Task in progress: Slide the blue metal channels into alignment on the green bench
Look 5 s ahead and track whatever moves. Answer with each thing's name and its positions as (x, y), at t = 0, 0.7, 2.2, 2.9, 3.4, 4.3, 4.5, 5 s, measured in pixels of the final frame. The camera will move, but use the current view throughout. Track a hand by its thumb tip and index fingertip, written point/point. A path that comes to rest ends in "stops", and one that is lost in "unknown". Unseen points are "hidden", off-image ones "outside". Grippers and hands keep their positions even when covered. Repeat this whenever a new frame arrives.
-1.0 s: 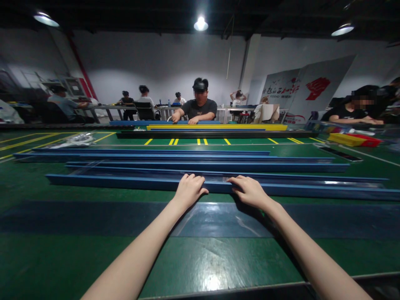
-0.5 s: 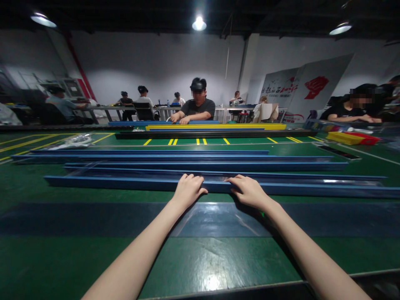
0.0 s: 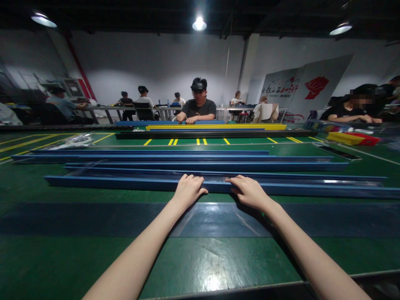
long blue metal channel: (221, 184) (221, 184) (222, 185) (221, 184) (230, 184) (238, 184) (237, 184) (247, 184)
right hand: (234, 189)/(226, 182) (234, 189)/(227, 183) (233, 189)/(227, 181) (226, 185)/(229, 186) (239, 184)/(242, 186) (227, 185)/(232, 185) (228, 184)/(233, 185) (242, 184)/(246, 186)

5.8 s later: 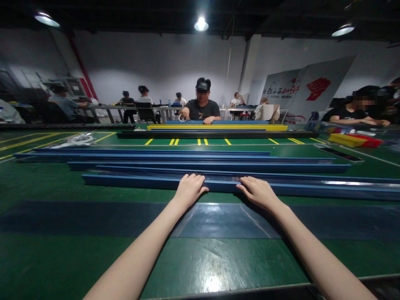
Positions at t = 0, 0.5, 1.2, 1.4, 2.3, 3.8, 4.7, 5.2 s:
long blue metal channel: (249, 185) (248, 185) (248, 186) (248, 186) (249, 185) (261, 186) (267, 185) (274, 186)
right hand: (238, 185)/(241, 187) (237, 186)/(241, 188) (237, 185)/(241, 187) (237, 185)/(241, 188) (230, 187)/(230, 184) (248, 185)/(251, 185) (238, 185)/(241, 187) (245, 185)/(251, 187)

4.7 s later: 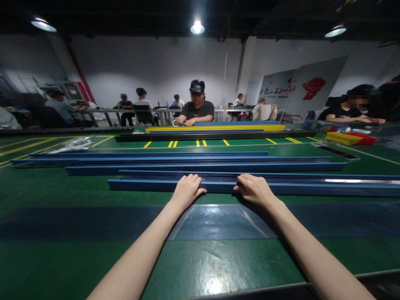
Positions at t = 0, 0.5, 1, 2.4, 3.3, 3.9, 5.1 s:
right hand: (236, 185)/(240, 187) (244, 185)/(250, 187) (236, 188)/(234, 184) (233, 189)/(228, 180) (233, 188)/(229, 181) (233, 188)/(229, 181) (232, 188)/(233, 184)

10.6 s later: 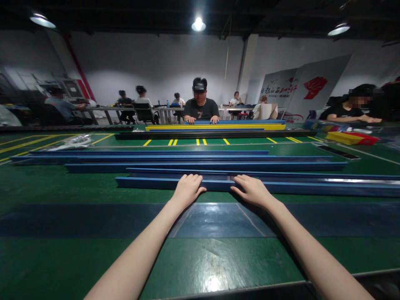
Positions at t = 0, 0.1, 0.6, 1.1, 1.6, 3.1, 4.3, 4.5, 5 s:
long blue metal channel: (272, 184) (272, 184) (272, 184) (273, 183) (274, 183) (282, 185) stops

